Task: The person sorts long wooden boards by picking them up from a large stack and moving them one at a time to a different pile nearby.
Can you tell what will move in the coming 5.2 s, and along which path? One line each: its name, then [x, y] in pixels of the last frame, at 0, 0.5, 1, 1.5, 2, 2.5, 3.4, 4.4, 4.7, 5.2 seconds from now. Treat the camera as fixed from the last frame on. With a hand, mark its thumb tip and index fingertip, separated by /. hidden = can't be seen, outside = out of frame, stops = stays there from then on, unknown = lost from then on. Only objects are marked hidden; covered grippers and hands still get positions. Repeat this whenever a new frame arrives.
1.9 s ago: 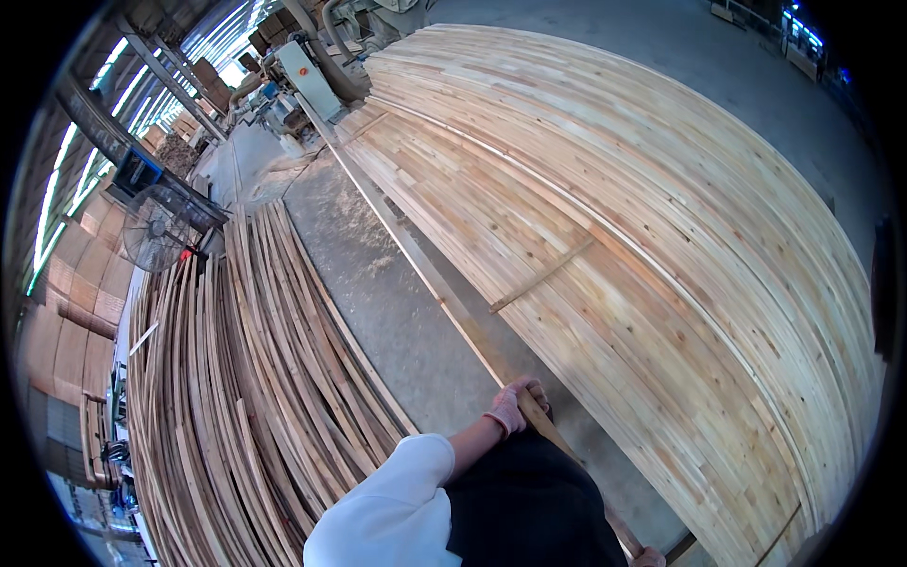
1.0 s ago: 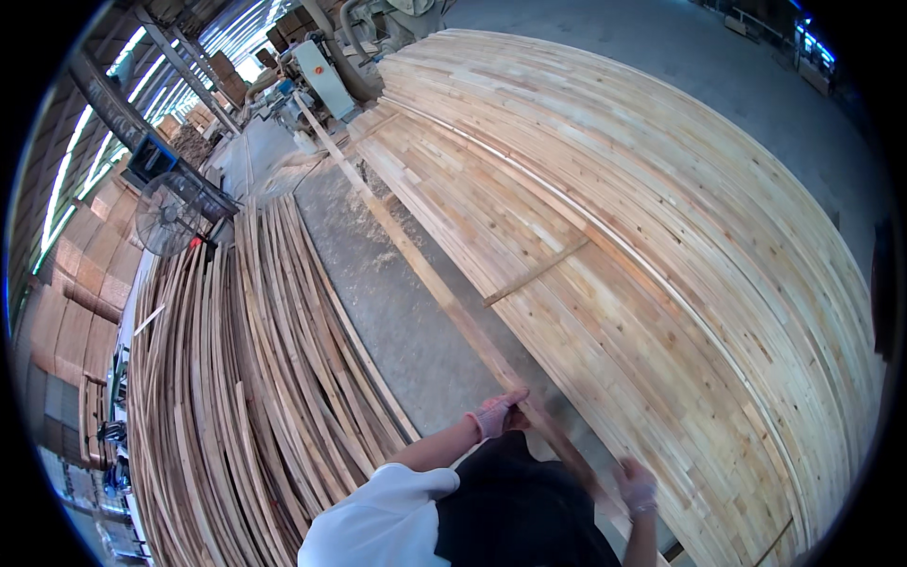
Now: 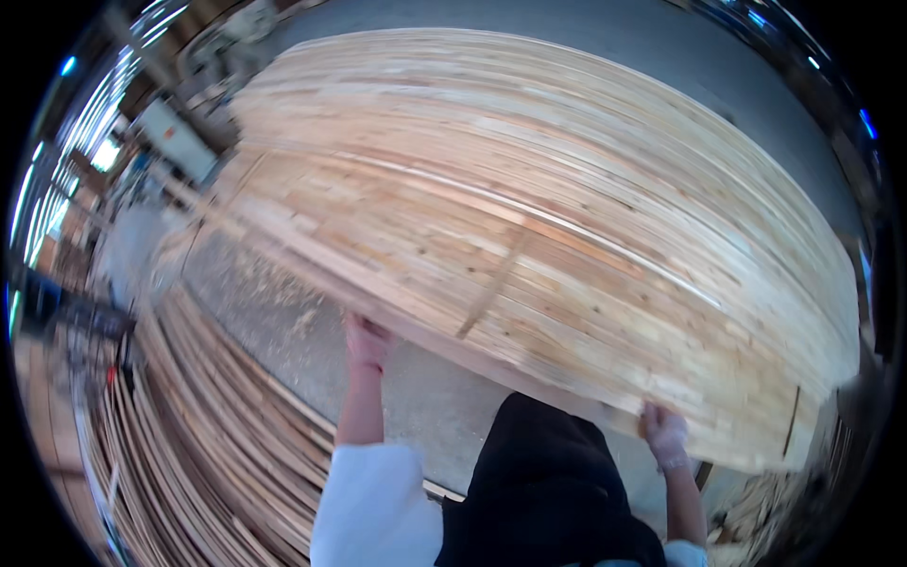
long wooden board: [397, 323] [412, 339] [340, 299] hidden hidden hidden hidden hidden hidden hidden
long wooden board: [531, 211] [531, 211] [531, 211] [531, 211] [595, 230] [556, 246] [415, 329] [434, 383] [441, 378] [391, 345]
left hand: [351, 308]/[369, 297] [518, 409]/[527, 405] [374, 353]/[389, 348] [505, 382]/[516, 391] [520, 414]/[521, 421] [526, 372]/[534, 380] [511, 369]/[515, 376] [502, 401]/[510, 402] [564, 422]/[574, 422] [498, 390]/[503, 388]
right hand: [646, 406]/[648, 417] [507, 395]/[511, 378] [629, 385]/[620, 392] [671, 317]/[654, 320] [670, 302]/[656, 306] [661, 358]/[657, 363] [684, 488]/[687, 497] [694, 474]/[700, 470] [648, 459]/[653, 453] [712, 452]/[719, 448]

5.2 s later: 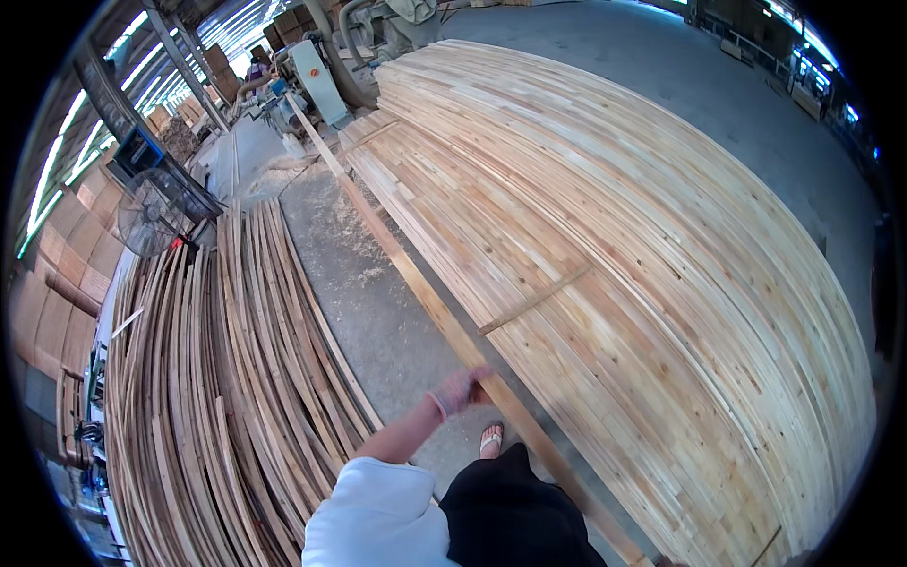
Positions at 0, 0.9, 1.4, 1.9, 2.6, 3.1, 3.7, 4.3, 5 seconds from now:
long wooden board: [428, 298] [445, 306] [427, 297] [374, 230] hidden hidden hidden hidden hidden
long wooden board: hidden hidden hidden [670, 317] [635, 295] [582, 285] [477, 279] [435, 286] [435, 323]
left hand: [489, 368]/[495, 372] [482, 351]/[494, 356] [469, 358]/[476, 368] [421, 330]/[434, 338] [492, 403]/[495, 412] [523, 381]/[530, 393] [520, 362]/[534, 373] [498, 369]/[510, 380] [493, 398]/[507, 404]
right hand: [652, 547]/[661, 550] [531, 404]/[544, 421] [520, 395]/[532, 390] [631, 426]/[622, 429] [690, 380]/[686, 383] [652, 428]/[653, 431] [611, 549]/[623, 544] outside outside

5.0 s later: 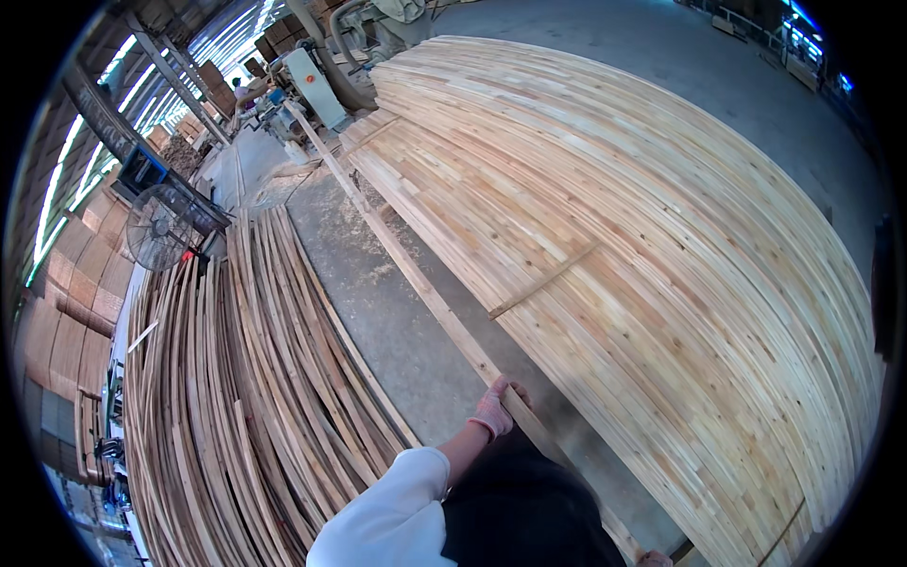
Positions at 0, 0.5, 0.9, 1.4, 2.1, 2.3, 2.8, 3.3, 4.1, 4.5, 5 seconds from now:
long wooden board: [439, 308] [455, 325] [439, 307] [417, 262] [455, 295] [450, 286] [404, 253] hidden hidden hidden hidden
long wooden board: hidden hidden hidden hidden hidden hidden hidden hidden [621, 266] [620, 270] [586, 292]
left hand: [502, 379]/[516, 383] [561, 444]/[566, 450] [539, 415]/[543, 415] [426, 266]/[434, 270] [507, 358]/[514, 364] [513, 401]/[527, 395] [418, 278]/[434, 285] [512, 351]/[532, 365] [603, 244]/[601, 262] [604, 243]/[606, 251] [582, 278]/[579, 285]
right hand: [634, 561]/[636, 560] [582, 485]/[595, 478] [651, 495]/[658, 495] [710, 550]/[718, 546] [553, 381]/[558, 400] [500, 347]/[510, 355] [587, 395]/[584, 399] [704, 338]/[721, 332] [717, 260]/[721, 230] stops

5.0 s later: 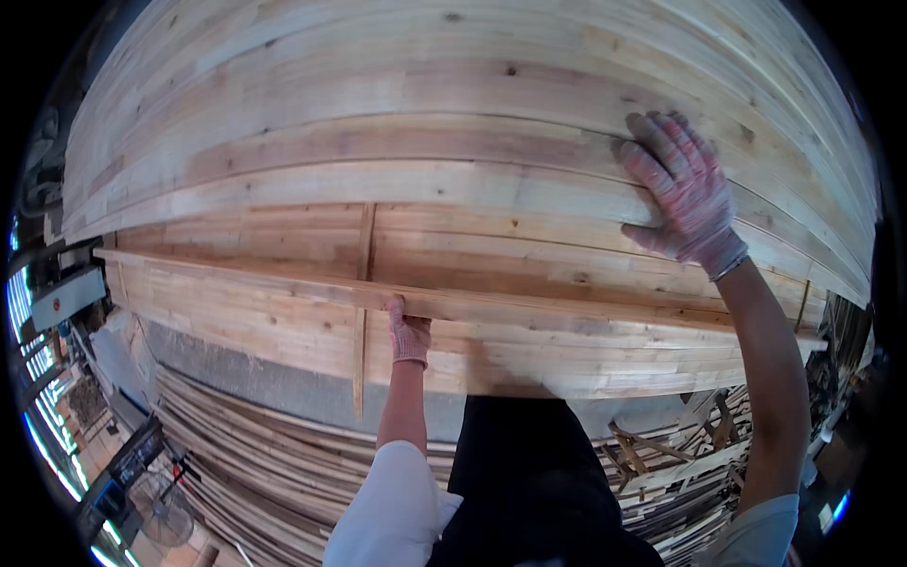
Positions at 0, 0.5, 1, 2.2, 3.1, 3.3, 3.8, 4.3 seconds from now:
long wooden board: [418, 302] [371, 317] [343, 389] [272, 450] [296, 483] [328, 502] [342, 502] [287, 525]
left hand: [396, 297]/[401, 291] [435, 311]/[425, 320] [449, 396]/[445, 395] [397, 507]/[399, 496] [351, 519]/[355, 495] [439, 548]/[455, 524] [313, 480]/[323, 473] [414, 511]/[427, 508]
right hand: [639, 223]/[628, 145] [644, 210]/[629, 140] [614, 371]/[611, 333] [503, 504]/[510, 491] [447, 559]/[471, 546] [386, 547]/[395, 523] [530, 520]/[549, 506] [429, 520]/[434, 504]

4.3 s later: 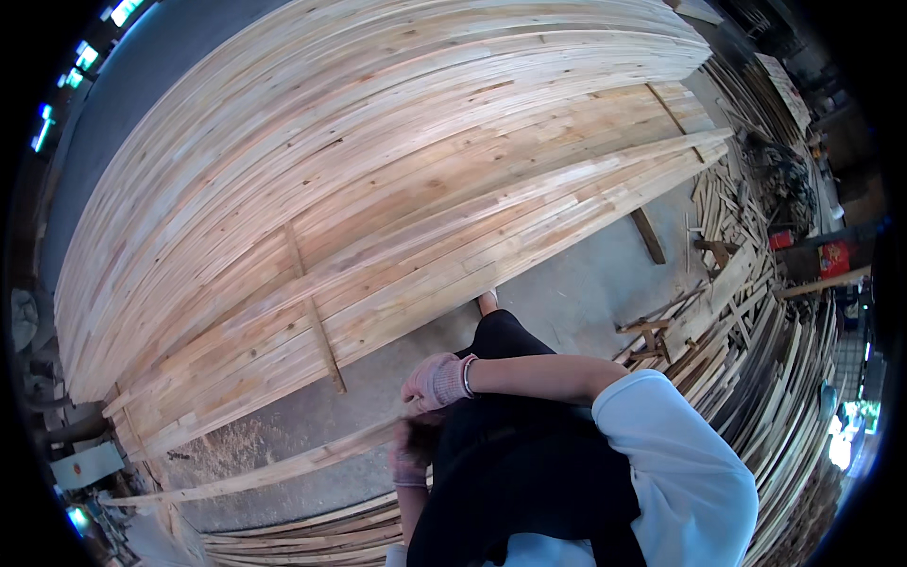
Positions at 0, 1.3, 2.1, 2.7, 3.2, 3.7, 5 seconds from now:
long wooden board: [354, 266] [330, 325] [310, 402] [308, 427] [319, 433] [338, 433] [319, 425]
left hand: [404, 416]/[420, 413] [400, 399]/[414, 389] [380, 391]/[385, 384] [399, 396]/[404, 391] [443, 383]/[448, 379] [472, 380]/[471, 374] [343, 422]/[351, 411]
right hand: [417, 409]/[419, 397] [536, 240]/[536, 237] [638, 303]/[641, 305] [627, 279]/[631, 277] [607, 296]/[604, 281] [525, 348]/[517, 335] [441, 395]/[455, 383]

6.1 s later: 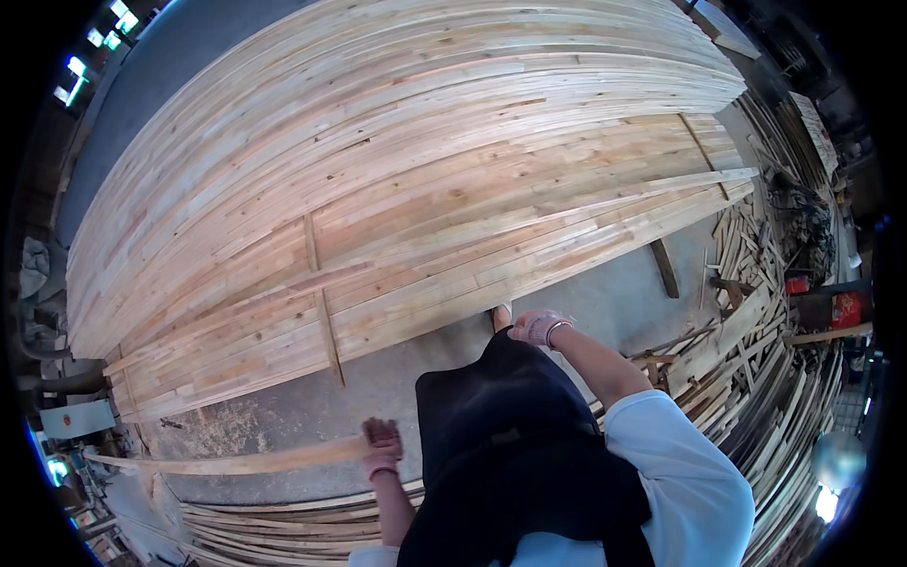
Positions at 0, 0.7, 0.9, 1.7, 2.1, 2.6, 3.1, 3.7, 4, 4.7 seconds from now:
long wooden board: [368, 268] [358, 266] [350, 272] [290, 399] [287, 418] [305, 441] [327, 438] [327, 441] [308, 467] [255, 450]
left hand: [351, 435]/[364, 421] [422, 411]/[437, 408] [416, 416]/[432, 412] [381, 387]/[399, 375] [371, 405]/[388, 393] [397, 416]/[414, 402] [432, 406]/[443, 398] [534, 382]/[535, 362] [430, 434]/[442, 420] [225, 469]/[229, 449]
right hand: [513, 331]/[521, 329] [540, 222]/[540, 223] [541, 219]/[541, 221] [624, 356]/[626, 343] [635, 345]/[637, 339] [638, 326]/[640, 320] [628, 330]/[629, 317] [514, 397]/[497, 377] [662, 293]/[663, 280] [534, 382]/[561, 375]

